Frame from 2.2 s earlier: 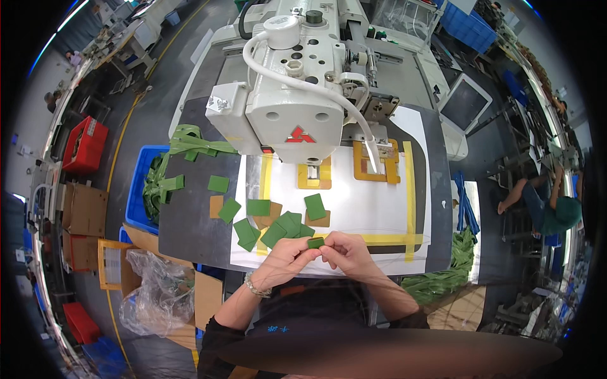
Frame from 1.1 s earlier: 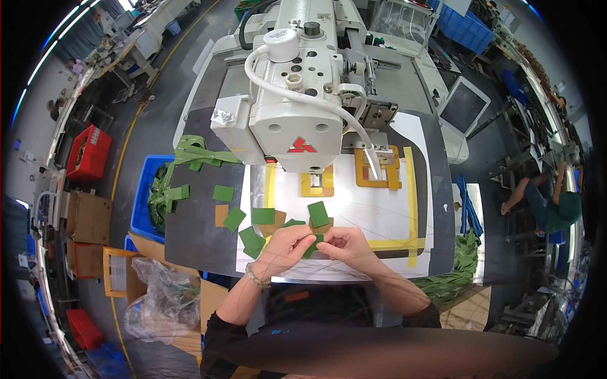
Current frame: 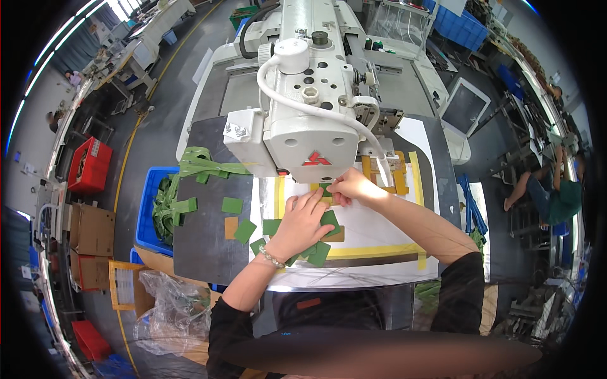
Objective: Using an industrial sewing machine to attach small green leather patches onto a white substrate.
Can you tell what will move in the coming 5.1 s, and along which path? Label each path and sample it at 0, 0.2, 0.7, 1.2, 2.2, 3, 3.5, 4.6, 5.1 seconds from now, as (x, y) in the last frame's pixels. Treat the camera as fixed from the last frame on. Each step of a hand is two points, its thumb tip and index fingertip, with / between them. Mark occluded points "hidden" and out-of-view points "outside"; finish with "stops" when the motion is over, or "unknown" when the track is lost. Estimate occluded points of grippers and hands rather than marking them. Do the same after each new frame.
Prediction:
yellow sewing template: (323, 195) (323, 195) (323, 195) (324, 193) (323, 195) (335, 187) stops
left hand: (331, 227)/(328, 207) (331, 224)/(322, 199) (327, 223)/(326, 195) (308, 215)/(311, 199) (309, 215)/(312, 202) (294, 205)/(298, 196) (282, 207)/(286, 199) (278, 213)/(281, 206) (273, 210)/(277, 202)
right hand: (328, 188)/(334, 194) (328, 189)/(332, 192) (336, 192)/(343, 193) (352, 207)/(335, 194) (348, 206)/(337, 194) (476, 284)/(480, 278) (450, 260)/(463, 244) (461, 262)/(463, 252) (477, 263)/(486, 254)

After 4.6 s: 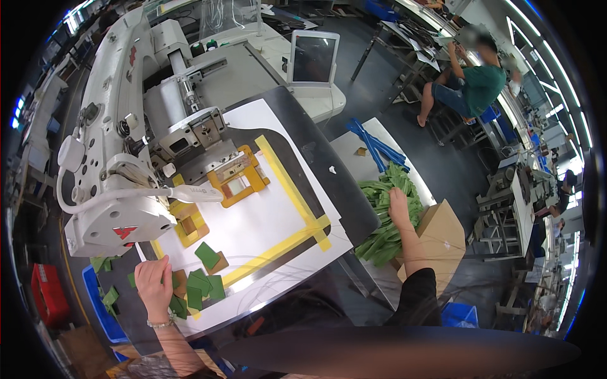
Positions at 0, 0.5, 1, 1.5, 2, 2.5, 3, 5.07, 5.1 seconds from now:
bundle of green zippers: hidden hidden hidden hidden (391, 205) (422, 194) (468, 181) (231, 259) (231, 259)
left hand: (167, 267)/(165, 259) (162, 266)/(160, 259) (168, 265)/(166, 257) (170, 267)/(168, 259) (168, 267)/(167, 260) (168, 263)/(167, 256) (162, 266)/(160, 260) (227, 272)/(208, 238) (230, 272)/(212, 236)
right hand: (392, 204)/(388, 193) (410, 196)/(414, 183) (382, 213)/(376, 198) (381, 233)/(374, 214) (386, 229)/(379, 220) (436, 192)/(442, 190) (486, 179)/(486, 173) (312, 269)/(303, 263) (312, 271)/(302, 264)

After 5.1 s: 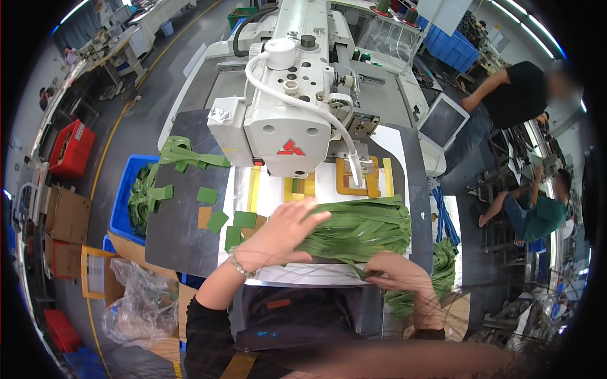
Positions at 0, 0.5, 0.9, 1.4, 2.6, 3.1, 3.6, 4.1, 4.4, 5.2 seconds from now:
single green zipper: (349, 264) (350, 247) (332, 235) (339, 207) (349, 200) (354, 195) (356, 190) (350, 192) stops
left hand: (309, 245)/(321, 206) (326, 255)/(337, 241) (292, 237)/(298, 228) (288, 213)/(289, 207) (309, 225)/(312, 208) (310, 223)/(310, 203) (310, 222)/(309, 201) (312, 223)/(312, 200) (312, 223)/(313, 199) (314, 223)/(316, 203)
right hand: (370, 282)/(367, 272) (380, 254)/(370, 236) (377, 246)/(369, 232) (383, 207)/(379, 196) (396, 199)/(395, 187) (399, 191)/(406, 170) (405, 186)/(408, 173) (400, 187)/(401, 177) (397, 190)/(400, 179) (405, 184)/(408, 175)

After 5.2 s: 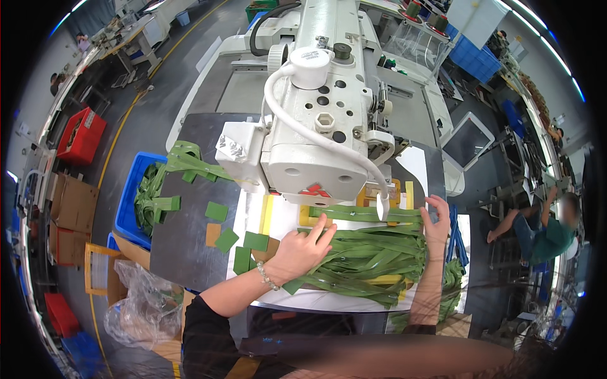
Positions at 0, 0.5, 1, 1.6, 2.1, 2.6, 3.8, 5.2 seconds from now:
left hand: (328, 246)/(332, 226) (315, 248)/(323, 237) (319, 252)/(326, 240) (320, 254)/(326, 237) unknown
right hand: (424, 210)/(428, 201) (350, 198)/(344, 186) (345, 221)/(340, 208) (350, 223)/(345, 216) stops

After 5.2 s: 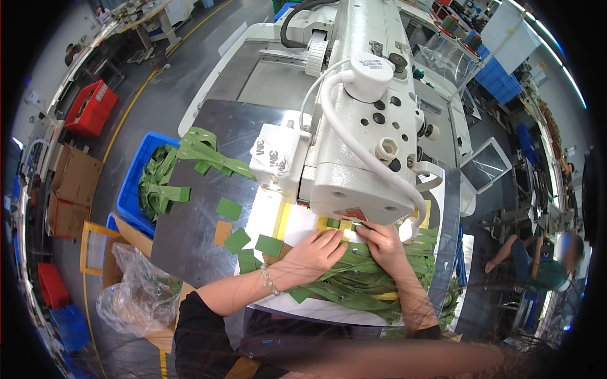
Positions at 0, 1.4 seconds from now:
single green zipper: (377, 233) (395, 231)
left hand: (331, 258)/(344, 243) (313, 235)/(327, 218)
right hand: (366, 237)/(361, 229) (350, 243)/(348, 229)

